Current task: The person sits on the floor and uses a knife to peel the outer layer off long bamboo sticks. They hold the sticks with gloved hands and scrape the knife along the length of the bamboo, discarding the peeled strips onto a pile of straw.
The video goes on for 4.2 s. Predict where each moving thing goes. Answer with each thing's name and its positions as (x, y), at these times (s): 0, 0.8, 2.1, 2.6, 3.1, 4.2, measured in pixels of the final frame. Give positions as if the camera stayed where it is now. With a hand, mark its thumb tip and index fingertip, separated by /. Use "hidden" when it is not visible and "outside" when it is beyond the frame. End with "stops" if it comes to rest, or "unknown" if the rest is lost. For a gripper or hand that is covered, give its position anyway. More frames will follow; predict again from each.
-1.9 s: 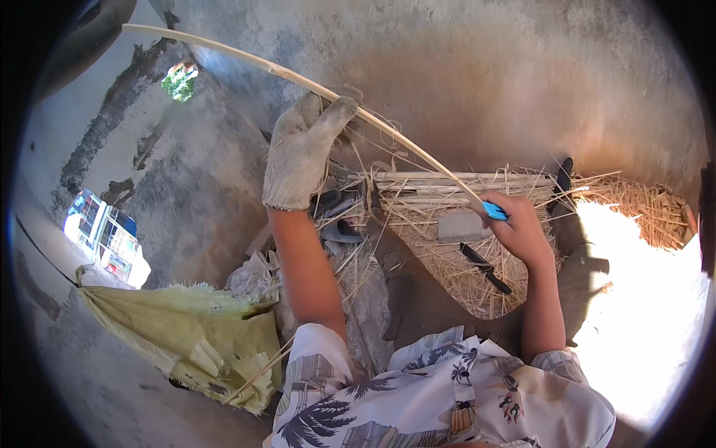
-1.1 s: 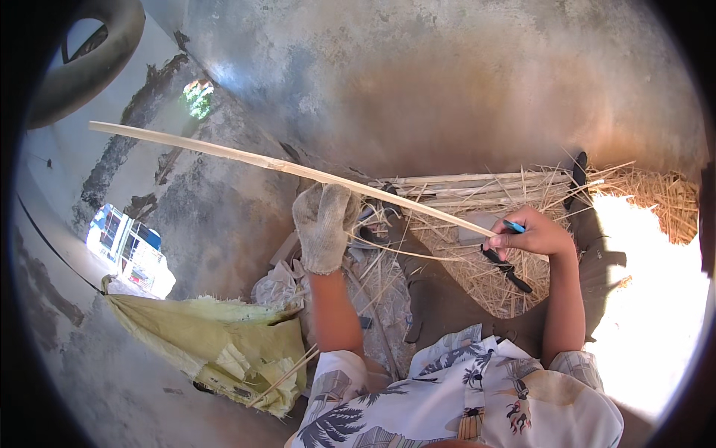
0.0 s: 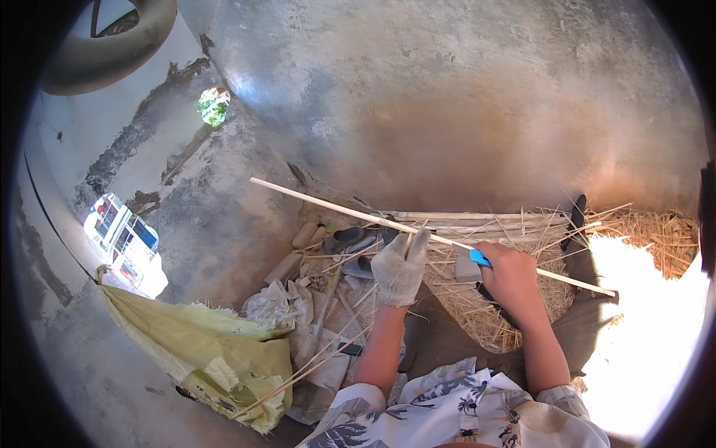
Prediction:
long bamboo stick: (431, 237) (402, 236) (462, 233) (500, 232) (500, 231) (560, 225)
blue utility knife: (481, 259) (485, 267) (540, 250) (497, 282) (501, 273) (593, 237)
left hand: (425, 234)/(414, 244) (408, 247)/(419, 263) (433, 313)/(436, 326) (470, 318)/(473, 333) (473, 335)/(474, 327) (495, 345)/(492, 350)
right hand: (484, 261)/(483, 254) (488, 269)/(484, 256) (523, 226)/(522, 225) (484, 265)/(494, 280) (508, 242)/(510, 260) (583, 212)/(567, 223)

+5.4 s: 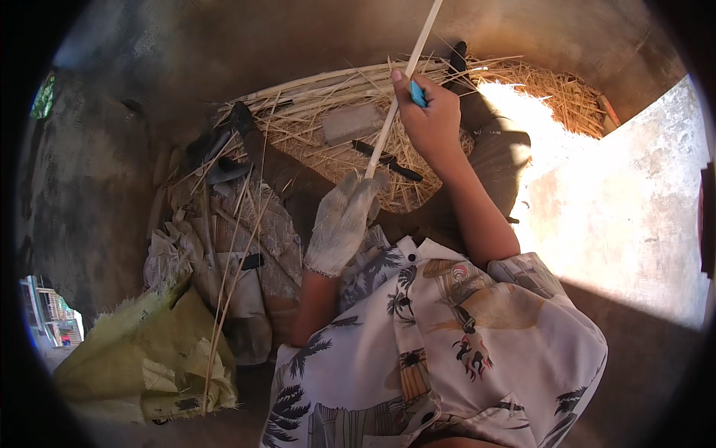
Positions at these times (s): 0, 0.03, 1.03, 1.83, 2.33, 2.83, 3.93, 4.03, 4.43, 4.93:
long bamboo stick: (399, 95) (394, 88) (444, 50) (385, 30) (430, 33) (421, 60) (431, 69) (456, 74) (474, 81) (447, 87)
blue utility knife: (417, 94) (409, 103) outside (390, 116) outside (441, 40) (452, 39) (487, 13) (519, 6) (516, 16)
left hand: (372, 183)/(378, 185) (370, 181)/(375, 184) (390, 215)/(390, 216) (374, 184)/(371, 176) (387, 207)/(387, 208) (386, 184)/(395, 204) (406, 184)/(413, 198) (411, 197)/(414, 208) (392, 238)/(396, 238) (373, 235)/(376, 242)
right hand: (395, 75)/(404, 102) (387, 83)/(401, 108) (461, 6)/(464, 11) (391, 90)/(401, 99) outside (444, 47)/(447, 47) (445, 39)/(455, 47) (478, 21)/(482, 29) (525, 5)/(530, 11) (497, 26)/(506, 32)

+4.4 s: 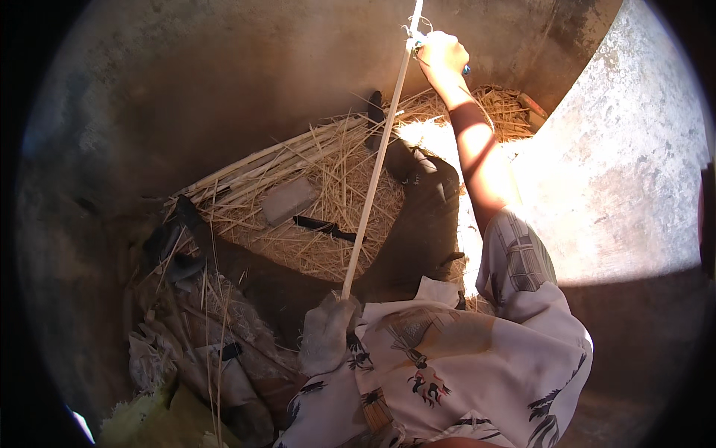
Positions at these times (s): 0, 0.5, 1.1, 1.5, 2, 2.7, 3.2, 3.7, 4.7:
long bamboo stick: (385, 140) (361, 154) (314, 169) (362, 161) (332, 167) (359, 139) (396, 128) (344, 155) (312, 169)
blue utility knife: (418, 44) (416, 56) (333, 207) (384, 90) (348, 208) (376, 123) (455, 24) (350, 219) (325, 226)
left hand: (345, 309)/(350, 307) (328, 311)/(333, 316) (318, 260)/(332, 276) (343, 271)/(346, 277) (338, 265)/(337, 270) (349, 268)/(343, 271) (350, 315)/(344, 311) (340, 274)/(333, 279) (318, 257)/(309, 252)
right hand: (423, 41)/(429, 45) (400, 72)/(410, 75) (317, 191)/(329, 201) (350, 102)/(360, 116) (341, 172)/(350, 187) (363, 113)/(369, 117) (447, 27)/(448, 29) (360, 199)/(366, 200) (327, 198)/(337, 203)

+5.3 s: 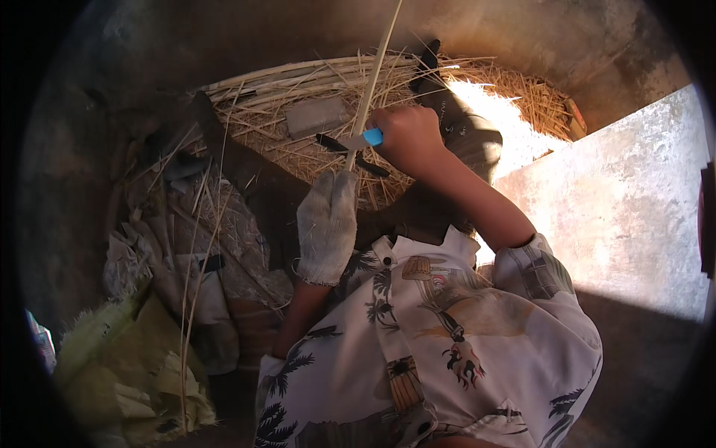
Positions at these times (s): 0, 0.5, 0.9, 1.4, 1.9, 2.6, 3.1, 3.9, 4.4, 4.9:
long bamboo stick: (370, 87) (409, 80) (404, 76) (417, 78) (434, 45) (420, 64) (418, 60) (363, 63) (435, 91) (323, 148)
blue utility knife: (374, 137) (458, 15) (415, 87) (464, 30) (475, 20) (442, 50) (416, 94) (390, 13) outside (426, 77)
left hand: (354, 182)/(348, 180) (360, 211)/(356, 215) (364, 205)/(355, 214) (367, 223)/(360, 219) (359, 225)/(358, 218) (360, 220)/(362, 221) (378, 197)/(366, 205) (355, 201)/(351, 203) (332, 257)/(331, 261) (259, 262)/(255, 261)
right hand: (376, 131)/(381, 126) (450, 31)/(453, 36) (426, 85)/(430, 86) (469, 39)/(472, 43) (472, 26)/(473, 31) (446, 59)/(454, 61) (432, 94)/(438, 96) (411, 10)/(413, 11) outside/(513, 4) (434, 39)/(420, 52)

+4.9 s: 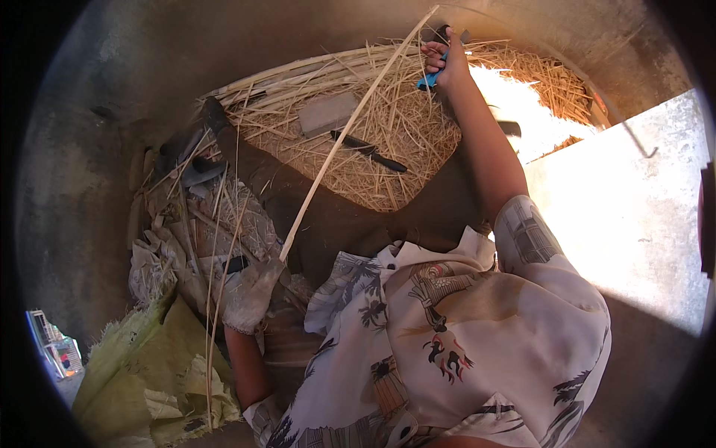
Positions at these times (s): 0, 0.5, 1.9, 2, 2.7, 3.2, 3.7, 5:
long bamboo stick: (333, 151) (270, 193) (190, 150) (194, 139) (208, 66) hidden hidden (192, 33)
blue utility knife: (436, 69) (388, 107) (366, 129) (379, 135) (415, 147) stops
black-handled kitchen knife: (368, 150) (368, 150) (368, 150) (368, 150) (364, 143) (377, 106) (339, 124) (340, 54)
left hand: (276, 270)/(273, 267) (205, 262)/(205, 280) (42, 238)/(60, 198) (32, 225)/(61, 181) (76, 50)/(118, 41) unknown
right hand: (442, 27)/(428, 42) (373, 89)/(375, 99) (347, 115)/(345, 126) (359, 125)/(362, 134) (380, 163)/(384, 158) (384, 116)/(397, 118) (342, 138)/(351, 141) (330, 75)/(338, 89)

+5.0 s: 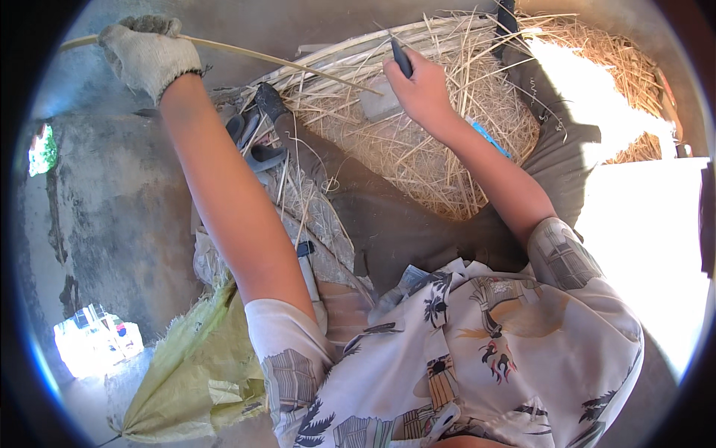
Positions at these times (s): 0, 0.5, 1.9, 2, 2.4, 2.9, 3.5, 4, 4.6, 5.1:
long bamboo stick: (213, 45) (217, 35) (213, 59) (217, 47) (216, 47) (213, 56) (216, 47) (190, 126) (228, 174) (393, 128)
blue utility knife: (490, 140) (490, 140) (490, 140) (490, 140) (490, 140) (490, 140) (490, 140) (490, 140) (441, 108) (444, 118)
black-handled kitchen knife: (398, 53) (398, 104) (429, 29) (426, 77) (403, 42) (400, 50) (413, 51) (413, 131) stops
left hand: (119, 37)/(136, 20) (129, 17)/(138, 13) (140, 19)/(128, 40) (145, 13)/(131, 34) (158, 14)/(133, 40) (151, 42)/(126, 60) (151, 22)/(131, 38) (85, 175)/(112, 148) (190, 318)/(180, 286) (329, 225)/(348, 187)
right hand: (390, 65)/(401, 79) (400, 118)/(411, 126) (410, 65)/(415, 82) (406, 108)/(410, 119) (401, 72)/(405, 84) (409, 88)/(416, 105) (394, 93)/(396, 101) (447, 117)/(457, 117) (437, 111)/(444, 109) (415, 60)/(395, 83)

